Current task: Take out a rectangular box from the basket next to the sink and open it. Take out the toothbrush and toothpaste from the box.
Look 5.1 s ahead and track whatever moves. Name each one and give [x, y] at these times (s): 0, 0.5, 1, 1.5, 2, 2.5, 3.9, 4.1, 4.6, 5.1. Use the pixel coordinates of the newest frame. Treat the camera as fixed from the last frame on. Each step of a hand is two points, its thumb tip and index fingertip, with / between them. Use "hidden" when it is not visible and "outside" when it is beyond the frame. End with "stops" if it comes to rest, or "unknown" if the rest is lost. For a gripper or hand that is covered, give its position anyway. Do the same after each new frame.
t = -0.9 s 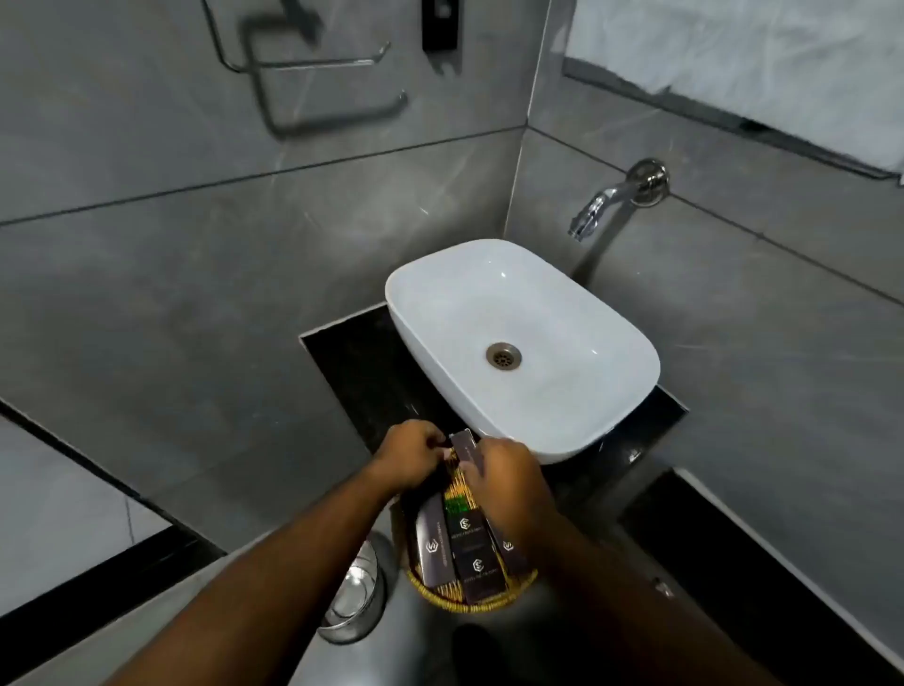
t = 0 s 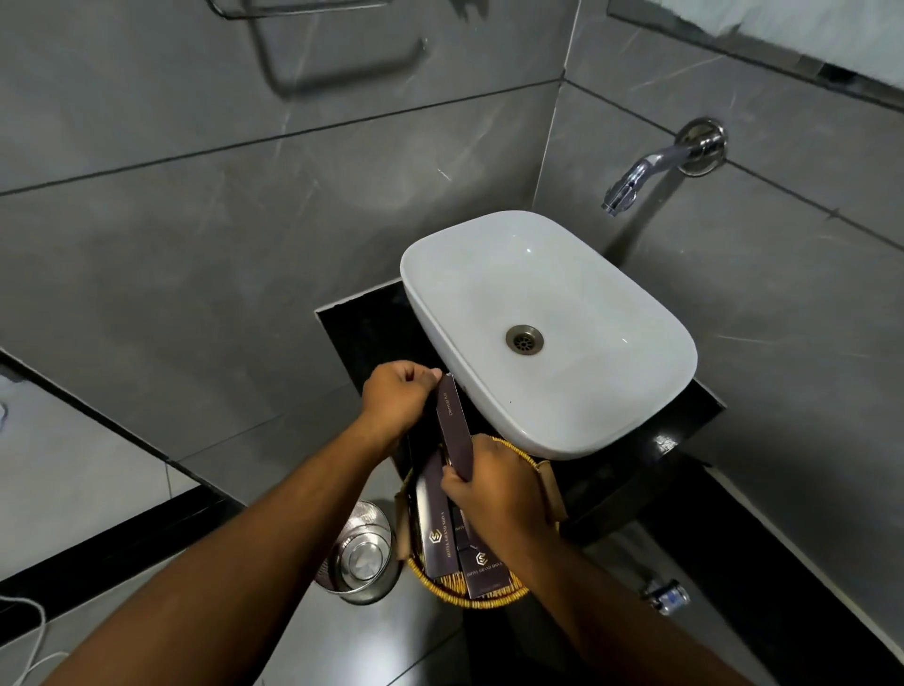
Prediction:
long dark brown cardboard box: [460, 450] [439, 446] [466, 426] [457, 432] [407, 416] [426, 376] [405, 353] [394, 350] [391, 348] [338, 412]
white toothbrush: hidden hidden hidden hidden hidden hidden hidden hidden [510, 346] [505, 463]
small blue and red toothpaste tube: hidden hidden hidden hidden hidden hidden [467, 424] [473, 418] [554, 369] [501, 421]
left hand: [436, 369]/[437, 392] [436, 360]/[431, 379] [458, 348]/[448, 378] [468, 386]/[468, 387] [446, 398]/[443, 404] [454, 394]/[436, 384] [432, 398]/[406, 364] [421, 398]/[393, 367] [408, 370]/[418, 305] [361, 380]/[361, 331]
right hand: [444, 462]/[464, 453] [426, 455]/[446, 433] [450, 442]/[472, 415] [458, 329]/[459, 306] [490, 349]/[486, 335] [489, 360]/[471, 378] [476, 374]/[436, 397] [477, 384]/[459, 404] [578, 320]/[570, 335] [507, 364]/[498, 364]

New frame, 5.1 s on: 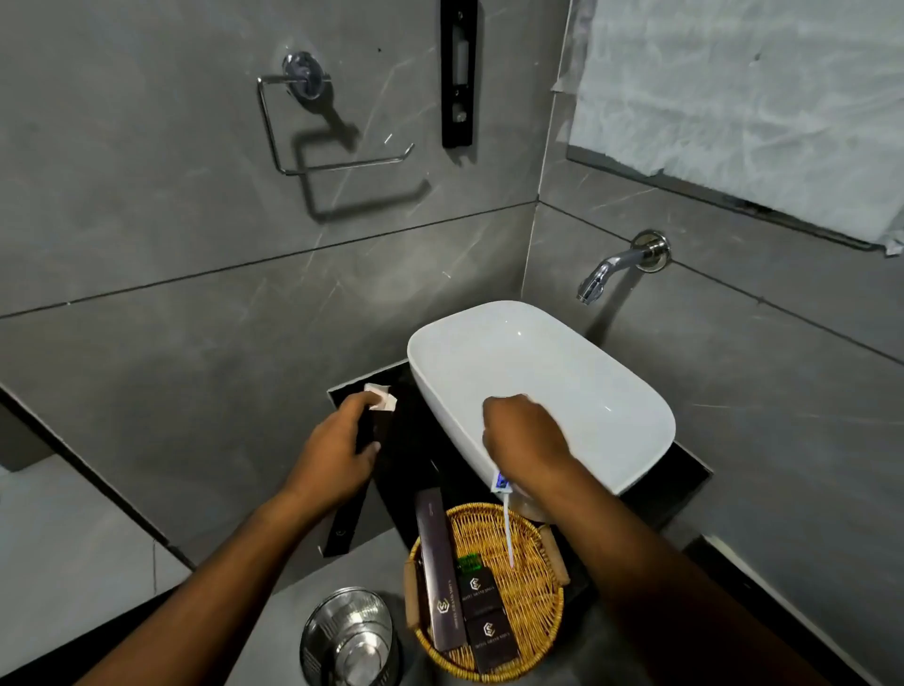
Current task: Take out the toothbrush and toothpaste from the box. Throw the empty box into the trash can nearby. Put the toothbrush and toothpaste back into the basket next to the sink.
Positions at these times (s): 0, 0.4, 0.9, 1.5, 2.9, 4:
long dark brown cardboard box: [359, 474] [308, 578] [328, 617] [348, 649] stops
white toothbrush: [507, 521] [504, 580] [489, 588] [490, 557] [506, 589] [504, 591]
small blue and red toothpaste tube: [501, 481] [493, 518] [483, 557] [489, 530] [518, 547] [516, 573]
left hand: [377, 447]/[378, 403] [310, 557]/[281, 496] [326, 601]/[294, 573] [505, 562]/[491, 557] [498, 543]/[513, 546] [496, 569]/[510, 563]
right hand: [504, 429]/[496, 429] [469, 499]/[466, 493] [478, 513]/[473, 520] [482, 473]/[488, 476] [486, 508]/[492, 498] [519, 566]/[527, 581]

